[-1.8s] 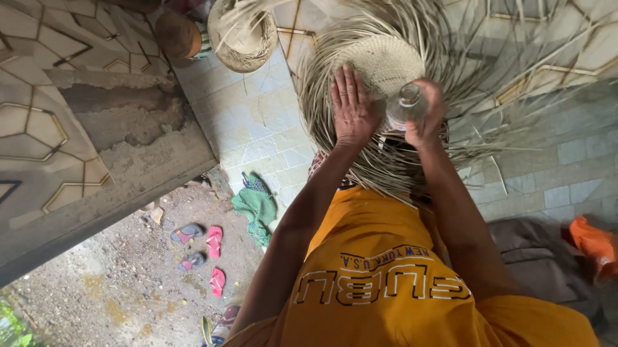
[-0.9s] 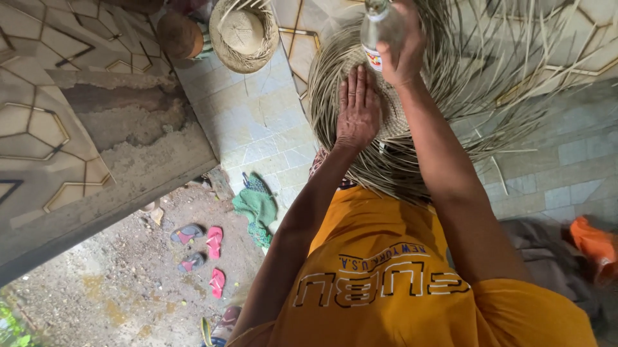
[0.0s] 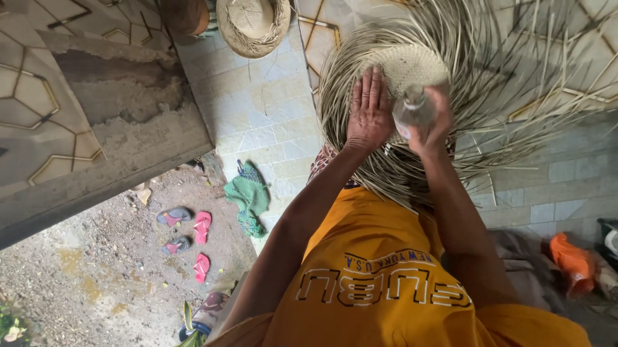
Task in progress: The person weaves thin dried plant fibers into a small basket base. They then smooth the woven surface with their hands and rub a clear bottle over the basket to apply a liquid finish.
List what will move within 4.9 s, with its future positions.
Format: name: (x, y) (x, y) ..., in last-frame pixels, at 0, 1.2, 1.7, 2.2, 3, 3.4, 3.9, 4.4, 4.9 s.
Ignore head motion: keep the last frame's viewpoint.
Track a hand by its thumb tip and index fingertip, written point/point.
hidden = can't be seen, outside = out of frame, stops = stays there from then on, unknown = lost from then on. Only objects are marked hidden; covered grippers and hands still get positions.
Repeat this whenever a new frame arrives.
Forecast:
clear glass bottle: (412, 111) (418, 115) (421, 111) (414, 76) (434, 105) (428, 83) (423, 28) (411, 116) (415, 45)
woven straw basket base with loose fibers: (401, 91) (405, 91) (404, 88) (400, 93) (403, 95) (403, 91) (400, 91) (389, 80) (387, 83)
left hand: (392, 107)/(385, 79) (402, 109)/(386, 77) (397, 106)/(386, 74) (396, 108)/(385, 77) (397, 113)/(387, 80) (388, 110)/(385, 77) (404, 110)/(386, 76) (395, 100)/(365, 68) (382, 95)/(370, 69)
right hand: (399, 124)/(416, 84) (425, 119)/(431, 89) (420, 120)/(431, 84) (417, 82)/(427, 54) (433, 116)/(444, 82) (441, 76)/(444, 59) (431, 38)/(438, 2) (418, 130)/(427, 92) (415, 54)/(426, 21)

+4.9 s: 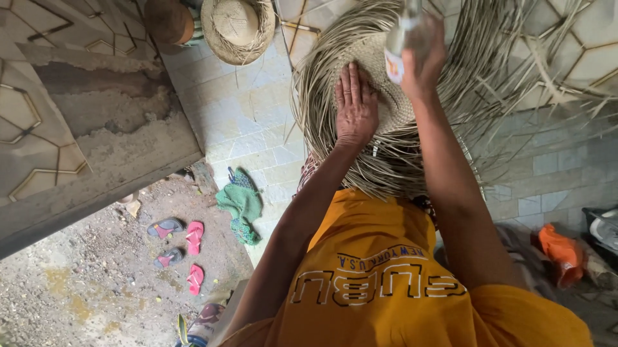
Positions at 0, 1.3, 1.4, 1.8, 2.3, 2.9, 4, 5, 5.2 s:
clear glass bottle: (407, 44) (403, 101) (407, 112) (391, 60) (381, 47) (378, 42) (408, 41) (398, 70) (400, 72)
left hand: (374, 95)/(361, 70) (389, 107)/(364, 76) (386, 105)/(366, 78) (385, 108)/(366, 75) (377, 103)/(366, 77) (381, 101)/(366, 73) (382, 105)/(370, 81) (373, 104)/(353, 79) (375, 101)/(353, 75)
right hand: (407, 54)/(415, 21) (398, 96)/(403, 78) (404, 125)/(411, 89) (387, 76)/(400, 43) (381, 64)/(390, 26) (379, 61)/(388, 22) (413, 45)/(425, 17) (396, 80)/(404, 47) (396, 83)/(409, 55)

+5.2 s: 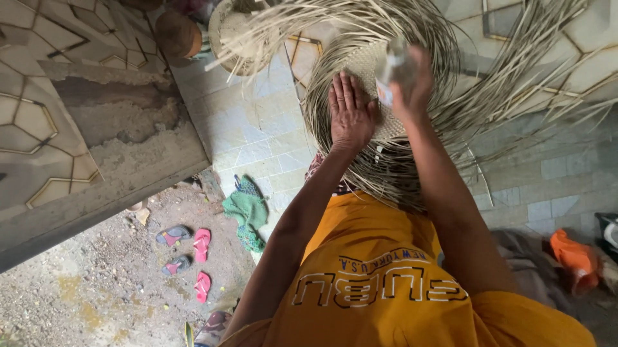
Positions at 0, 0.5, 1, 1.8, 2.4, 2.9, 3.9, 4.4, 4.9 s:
clear glass bottle: (395, 71) (390, 46) (391, 55) (393, 94) (396, 101) (381, 71) (425, 53) (413, 99) (398, 33)
left hand: (373, 102)/(351, 78) (376, 105)/(355, 80) (377, 107)/(358, 82) (376, 107)/(358, 81) (376, 106)/(359, 80) (375, 105)/(356, 81) (392, 112)/(359, 83) (367, 103)/(352, 73) (364, 106)/(355, 80)
right hand: (391, 82)/(403, 54) (391, 59)/(403, 28) (392, 65)/(397, 38) (390, 93)/(401, 71) (407, 88)/(400, 77) (382, 85)/(388, 54) (430, 67)/(434, 37) (416, 114)/(429, 83) (394, 39)/(413, 13)

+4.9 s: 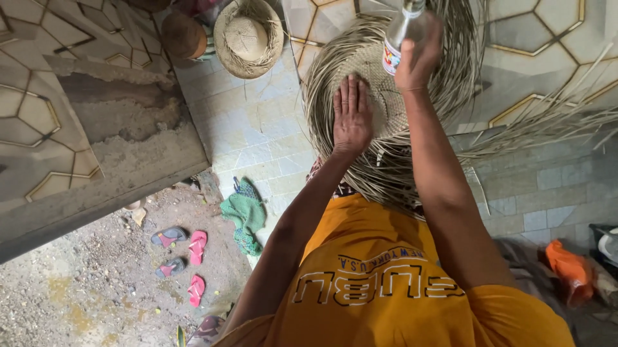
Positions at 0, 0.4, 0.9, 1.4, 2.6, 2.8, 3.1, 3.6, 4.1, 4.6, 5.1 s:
clear glass bottle: (406, 37) (400, 91) (398, 119) (395, 110) (398, 116) (399, 81) (398, 86) (395, 53) (410, 40) (413, 106) (392, 48)
left hand: (369, 109)/(361, 83) (374, 113)/(363, 84) (378, 111)/(362, 84) (383, 118)/(362, 84) (378, 114)/(367, 86) (387, 122)/(369, 89) (378, 116)/(368, 87) (376, 118)/(369, 88) (374, 119)/(369, 89) (364, 109)/(361, 78) (374, 111)/(362, 88)
right hand: (402, 42)/(420, 17) (398, 96)/(404, 66) (402, 124)/(409, 97) (390, 114)/(402, 85) (397, 124)/(404, 94) (403, 85)/(409, 59) (399, 95)/(407, 66) (398, 65)/(405, 39) (419, 45)/(433, 6) (419, 118)/(427, 86) (397, 56)/(406, 24)

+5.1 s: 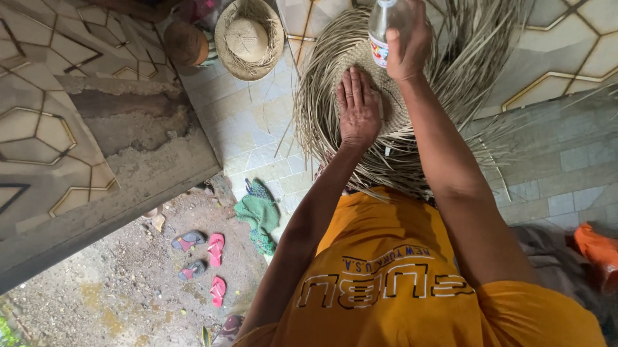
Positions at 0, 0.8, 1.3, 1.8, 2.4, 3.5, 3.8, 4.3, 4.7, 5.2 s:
clear glass bottle: (388, 29) (397, 90) (387, 50) (374, 44) (370, 56) (395, 64) (400, 89) (382, 52) (413, 59) (424, 75)
left hand: (376, 99)/(362, 75) (378, 100)/(362, 76) (378, 103)/(362, 76) (377, 100)/(362, 76) (374, 108)/(361, 78) (379, 112)/(365, 81) (386, 111)/(365, 78) (377, 109)/(364, 79) (375, 111)/(365, 82) (359, 101)/(347, 70)
right hand: (393, 37)/(402, 2) (408, 81)/(405, 65) (391, 68)/(394, 36) (377, 58)/(383, 30) (375, 69)/(379, 37) (395, 81)/(401, 48) (399, 106)/(406, 68) (384, 71)/(390, 39) (421, 64)/(421, 45) (428, 92)/(436, 56)

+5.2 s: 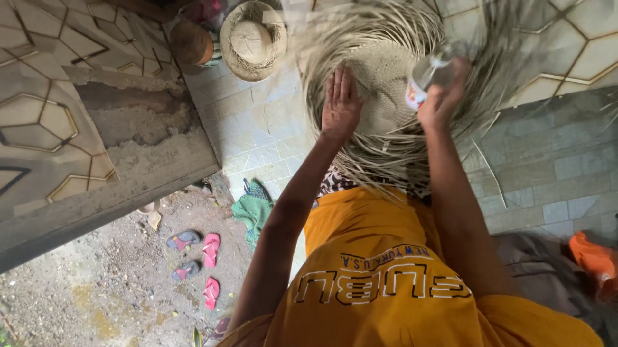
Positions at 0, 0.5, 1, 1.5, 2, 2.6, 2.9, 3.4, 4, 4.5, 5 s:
clear glass bottle: (432, 76) (392, 46) (403, 79) (401, 117) (399, 108) (396, 104) (377, 68) (391, 104) (395, 92) (417, 107) (412, 46)
left hand: (365, 103)/(354, 73) (370, 104)/(352, 82) (374, 107)/(358, 84) (377, 108)/(360, 86) (376, 106)/(361, 84) (377, 106)/(359, 81) (375, 105)/(360, 82) (382, 109)/(362, 83) (378, 106)/(362, 83) (378, 106)/(362, 83) (374, 110)/(357, 79)
right hand: (435, 92)/(443, 59) (398, 61)/(400, 32) (404, 85)/(410, 58) (400, 126)/(404, 92) (398, 114)/(402, 78) (395, 116)/(397, 85) (383, 71)/(385, 52) (391, 112)/(394, 83) (395, 99)/(399, 70) (417, 114)/(417, 80) (418, 57)/(421, 27)

